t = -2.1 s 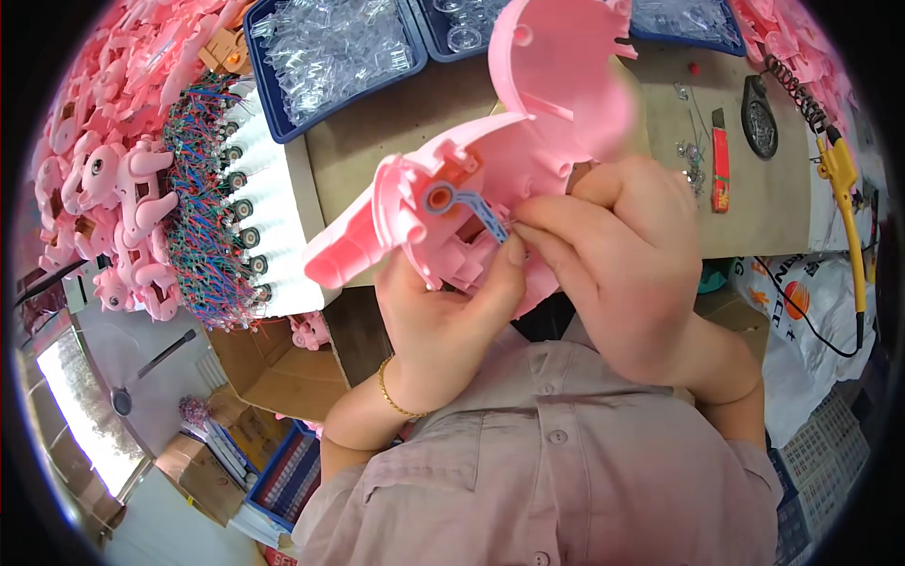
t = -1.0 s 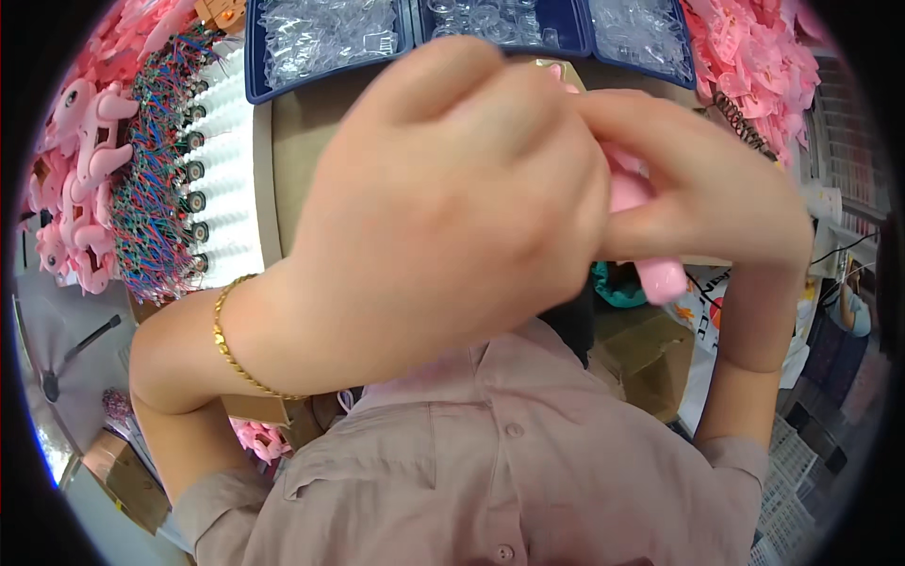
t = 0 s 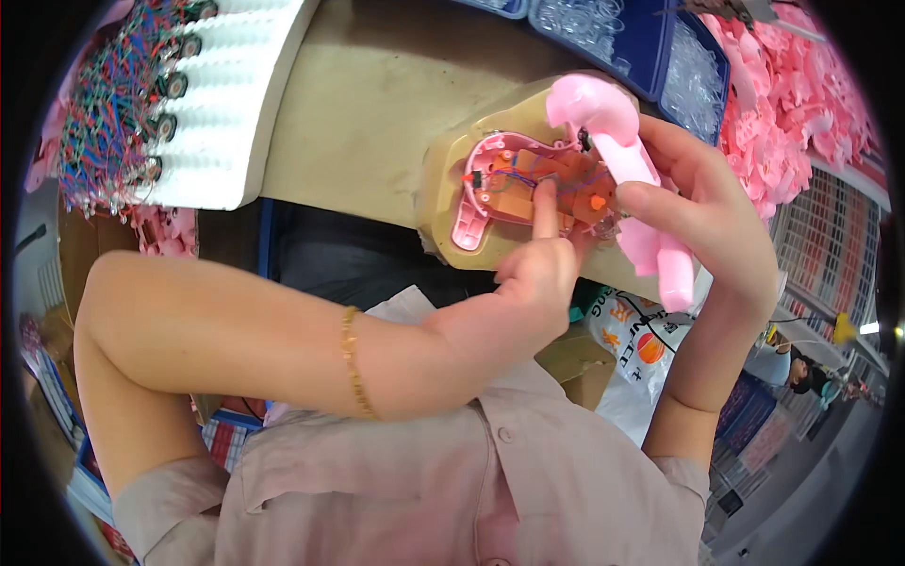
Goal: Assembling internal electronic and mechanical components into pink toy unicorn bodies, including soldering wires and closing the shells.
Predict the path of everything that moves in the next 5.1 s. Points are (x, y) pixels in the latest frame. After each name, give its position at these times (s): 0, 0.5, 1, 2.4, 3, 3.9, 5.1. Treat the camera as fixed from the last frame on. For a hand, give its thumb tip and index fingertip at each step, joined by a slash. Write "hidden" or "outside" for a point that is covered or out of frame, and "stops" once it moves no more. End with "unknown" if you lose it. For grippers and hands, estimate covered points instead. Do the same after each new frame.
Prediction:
pink unicorn shell half with legs: (628, 170) (552, 172) (542, 177) (577, 169) (586, 164) (650, 279) (687, 302)
pink unicorn shell half with wired gearbox: (526, 181) (526, 181) (526, 181) hidden hidden (646, 350) (719, 221)
left hand: (516, 256)/(560, 220) (416, 282)/(445, 257) (426, 231)/(455, 179) (510, 226)/(577, 160) (555, 229)/(588, 161) (553, 302)/(573, 209) (600, 401)/(724, 185)
right hand: (613, 198)/(582, 120) (576, 231)/(541, 134) (573, 225)/(541, 137) (621, 220)/(606, 220) (601, 77)/(593, 76) (811, 303)/(704, 211) (816, 346)/(801, 213)

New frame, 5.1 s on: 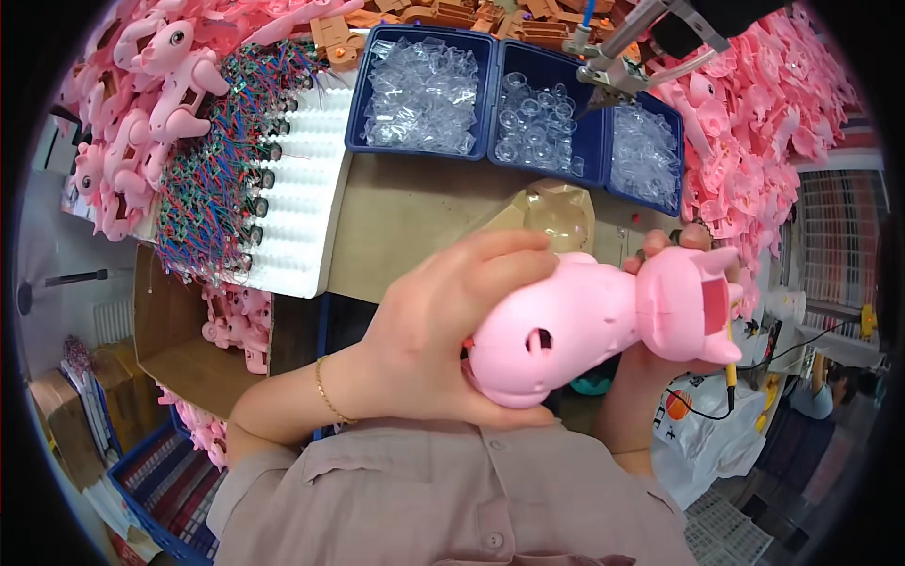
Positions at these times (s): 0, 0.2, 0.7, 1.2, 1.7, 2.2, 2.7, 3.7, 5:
pink unicorn shell half with legs: (580, 337) (571, 346) (561, 304) (510, 350) (499, 384) (500, 374) (517, 361) (519, 382) (478, 428)
pink unicorn shell half with wired gearbox: (580, 280) (572, 293) (595, 237) (547, 372) (531, 400) (528, 403) (546, 382) (548, 398) (514, 475)
clear plastic dome: hidden hidden hidden (538, 434) (520, 456) (530, 435) (530, 436) (529, 449) hidden
left hand: (534, 410)/(560, 260) (523, 409)/(539, 276) (523, 369)/(555, 246) (518, 401)/(516, 332) (512, 421)/(518, 397) (514, 399)/(514, 383) (528, 369)/(514, 288) (508, 399)/(518, 288) (475, 353)/(527, 418)
right hand: (753, 352)/(706, 246) (709, 396)/(686, 239) (679, 357)/(600, 185) (566, 401)/(537, 332) (535, 424)/(500, 383) (521, 383)/(491, 377) (543, 370)/(555, 306) (533, 397)/(547, 310) (591, 491)/(518, 412)

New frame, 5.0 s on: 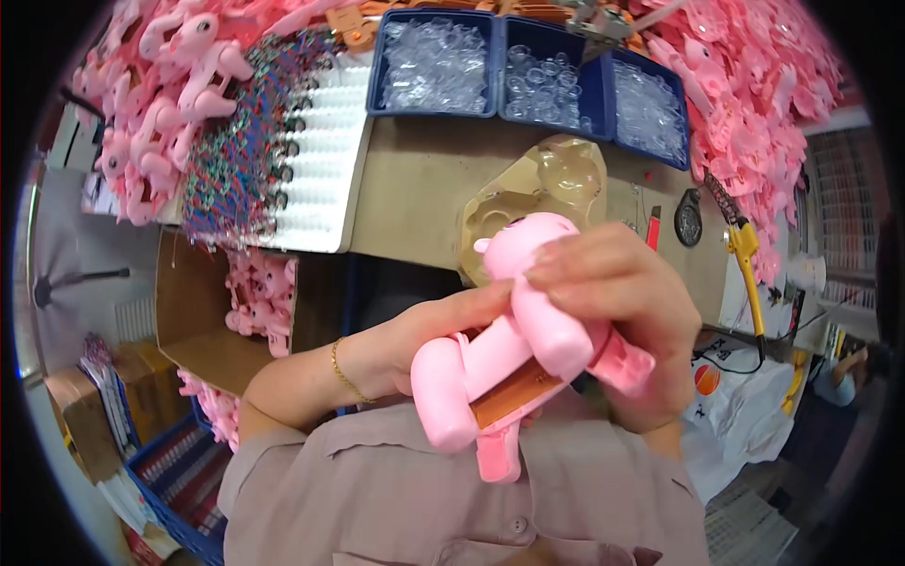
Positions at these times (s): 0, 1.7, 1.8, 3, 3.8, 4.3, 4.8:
open pink unicorn shell half: hidden hidden hidden (539, 226) (532, 195) stops
orange gearbox module: hidden hidden hidden (435, 139) (531, 225) (532, 316) (515, 223)
left hand: (496, 270)/(554, 345) (265, 341)/(269, 331) (276, 346)/(297, 329) (390, 125)/(409, 110) (527, 209)/(529, 208) (484, 339)/(526, 289) (515, 235)/(511, 212)
right hand: (631, 385)/(542, 306) (703, 52)/(695, 54) (680, 4)/outside (579, 234)/(585, 212) (565, 266)/(573, 238) (562, 343)/(569, 283) (636, 243)/(640, 237)

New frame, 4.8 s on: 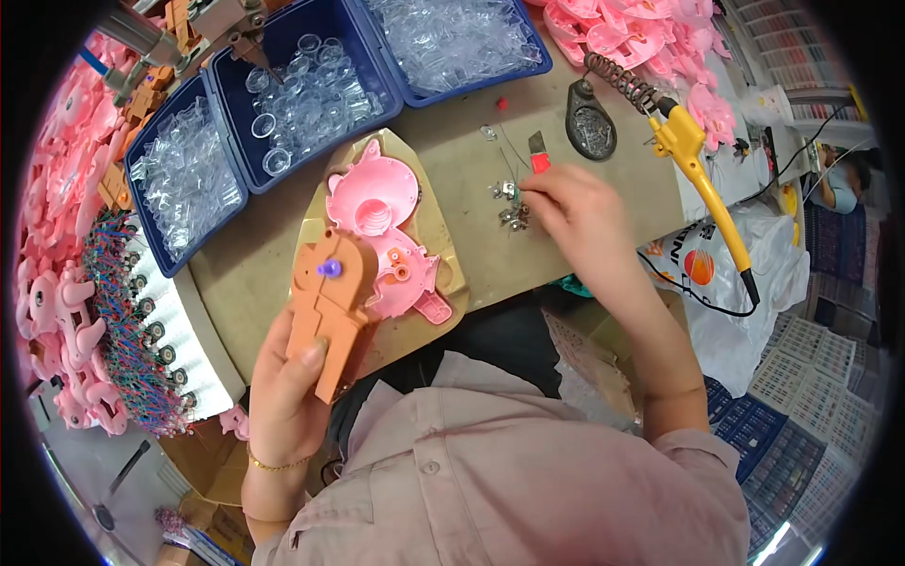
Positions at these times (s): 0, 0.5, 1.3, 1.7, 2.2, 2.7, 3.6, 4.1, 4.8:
orange gearbox module: (332, 311) (356, 297) (334, 318) (330, 364) (327, 344) (314, 340) (386, 230) (408, 236) (302, 259)
small metal contact with lead: hidden (505, 189) (346, 286) (382, 328) (382, 297) (362, 284) hidden hidden hidden
left hand: (325, 347)/(333, 285) (312, 319)/(367, 283) (313, 336)/(373, 290) (328, 373)/(397, 329) (322, 347)/(388, 310) (310, 348)/(373, 315) (406, 308)/(346, 258) (144, 366)/(138, 372) (171, 417)/(163, 381)
right hand: (523, 203)/(527, 190) (500, 187)/(500, 171) (373, 297)/(350, 284) (396, 334)/(374, 329) (402, 300)/(381, 295) (398, 319)/(336, 287) (434, 233)/(430, 156) (456, 210)/(449, 143) (254, 420)/(231, 306)

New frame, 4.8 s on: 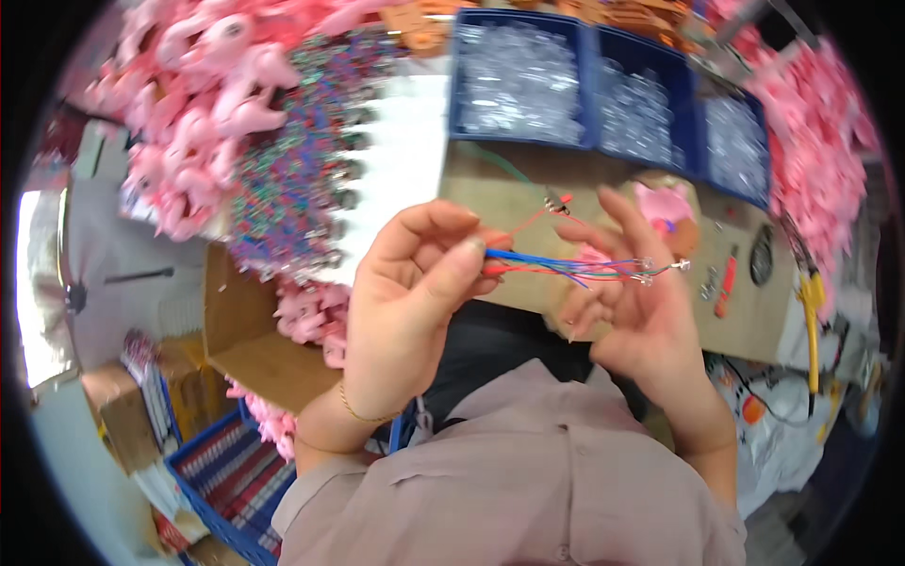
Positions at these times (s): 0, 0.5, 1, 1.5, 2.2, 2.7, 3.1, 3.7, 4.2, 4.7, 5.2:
multicolored wire harness with LEDs: (544, 263) (600, 262) (608, 256) (597, 251) (604, 251) (595, 259) (578, 255) (588, 202) (591, 243) (580, 258) (587, 260)
yellow soldering gun: (812, 294) (812, 294) (812, 294) (812, 294) (812, 294) (812, 294) (812, 294) (812, 294) (817, 290) (776, 368) (693, 390)
left hand: (456, 250)/(458, 212) (597, 299)/(586, 238) (588, 280)/(593, 268) (585, 273)/(579, 262) (603, 278)/(600, 264) (601, 280)/(601, 265) (588, 282)/(582, 265) (537, 240)/(540, 225) (581, 288)/(592, 275) (603, 308)/(609, 299) (607, 303)/(608, 297)
right hand: (592, 312)/(595, 212) (666, 236)/(663, 201) (618, 268)/(614, 267) (606, 268)/(606, 256) (623, 263)/(625, 260) (628, 267)/(619, 261) (664, 256)/(666, 233) (650, 252)/(668, 212) (816, 308)/(833, 292) (781, 399)/(799, 367) (663, 438)/(716, 411)

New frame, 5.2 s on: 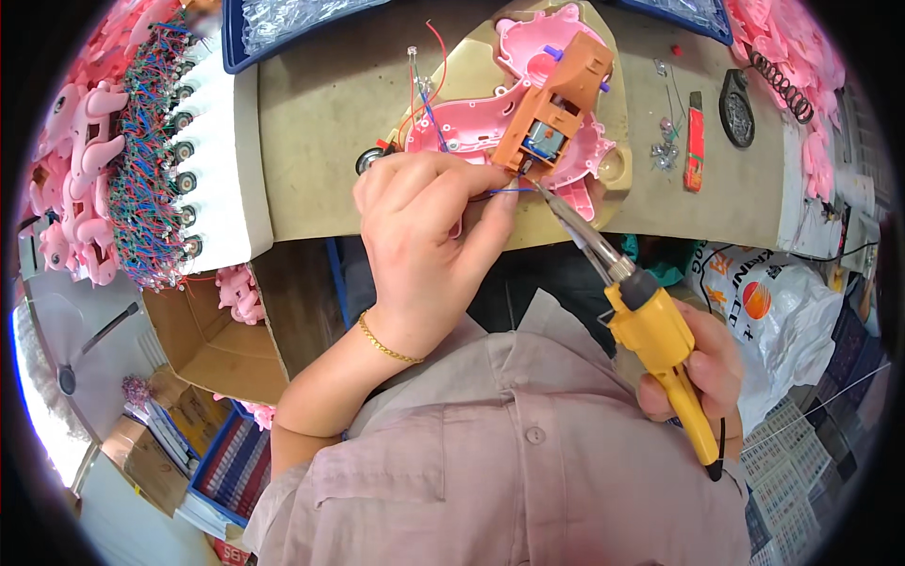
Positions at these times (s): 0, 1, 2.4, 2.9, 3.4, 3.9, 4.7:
multicolored wire harness with LEDs: (441, 141) (439, 138) (422, 113) (424, 109) (446, 166) (442, 182) (428, 116)
yellow soldering gun: (651, 325) (636, 302) (696, 280) (689, 282) (726, 276) (741, 272) (712, 280)
left hand: (494, 196)/(490, 186) (501, 193)/(495, 181) (500, 171)/(489, 170) (501, 168)/(491, 171) (387, 181)/(371, 149) (364, 207)/(368, 180) (508, 186)/(507, 175)
right hand: (628, 380)/(704, 351) (633, 358)/(659, 285) (681, 366)/(755, 273) (664, 365)/(754, 282) (720, 388)/(783, 296) (734, 390)/(786, 291) (683, 380)/(765, 297)

